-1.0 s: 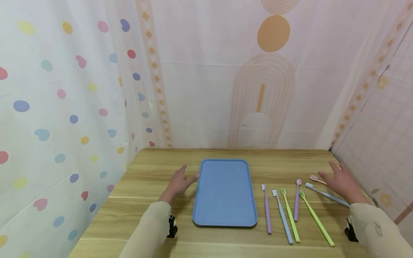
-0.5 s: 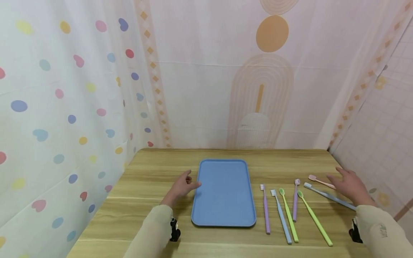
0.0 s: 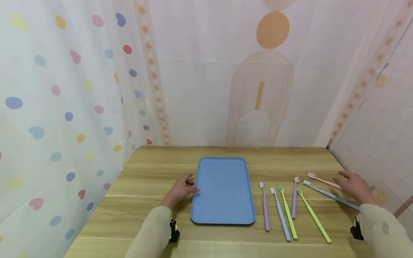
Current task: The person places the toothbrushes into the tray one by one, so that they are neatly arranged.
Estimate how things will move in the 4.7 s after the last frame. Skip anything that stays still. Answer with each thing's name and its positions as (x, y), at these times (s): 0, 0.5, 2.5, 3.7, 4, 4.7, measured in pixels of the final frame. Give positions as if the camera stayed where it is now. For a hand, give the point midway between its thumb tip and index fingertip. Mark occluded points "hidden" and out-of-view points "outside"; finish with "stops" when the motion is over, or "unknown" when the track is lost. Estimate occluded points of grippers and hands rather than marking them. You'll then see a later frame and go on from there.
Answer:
pink toothbrush: (333, 185) (333, 185) hidden (268, 161) (255, 165) (229, 174)

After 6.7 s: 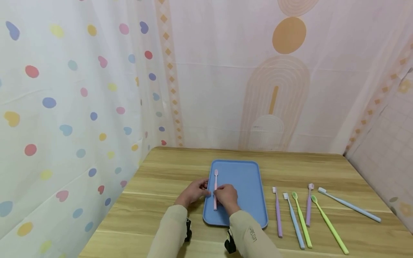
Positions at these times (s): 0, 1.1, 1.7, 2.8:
right hand: (206, 191) (213, 187) (234, 184) (275, 180)

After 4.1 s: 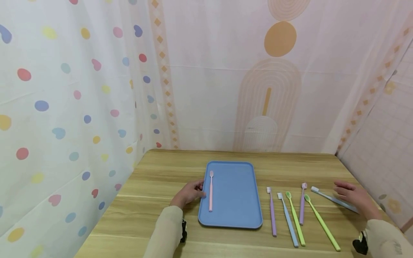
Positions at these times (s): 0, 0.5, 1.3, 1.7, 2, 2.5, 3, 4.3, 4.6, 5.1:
light blue toothbrush: (341, 204) (341, 204) (339, 206) (338, 206) (338, 204) (338, 201) (333, 191) (279, 175) (265, 172) (247, 178)
right hand: (322, 185) (328, 191) (321, 196) (320, 199) (320, 200) (321, 196) (318, 186) (266, 171) (254, 171) (236, 175)

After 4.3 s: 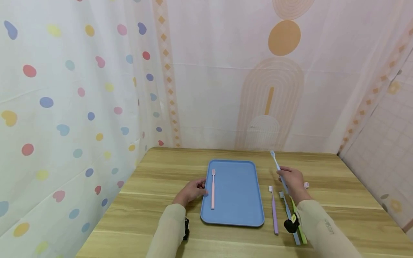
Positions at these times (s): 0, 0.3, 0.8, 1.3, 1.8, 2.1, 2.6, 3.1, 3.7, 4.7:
light blue toothbrush: (281, 174) (267, 171) (249, 177) (237, 182) (229, 186) (225, 188) (220, 189) stops
right hand: (268, 170) (256, 170) (238, 173) (226, 178) (218, 182) (215, 184) (211, 185) stops

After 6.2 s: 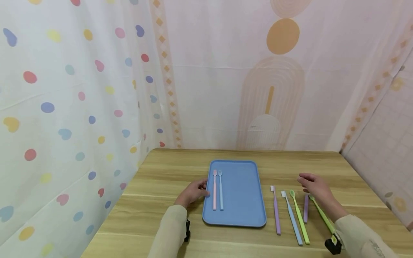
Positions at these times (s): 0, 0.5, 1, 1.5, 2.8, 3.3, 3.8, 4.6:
lime green toothbrush: (325, 219) (325, 219) (325, 219) (326, 221) (326, 214) (319, 205) (309, 193) (285, 182)
right hand: (288, 175) (305, 187) (309, 200) (309, 208) (309, 203) (305, 194) (296, 183) (274, 175)

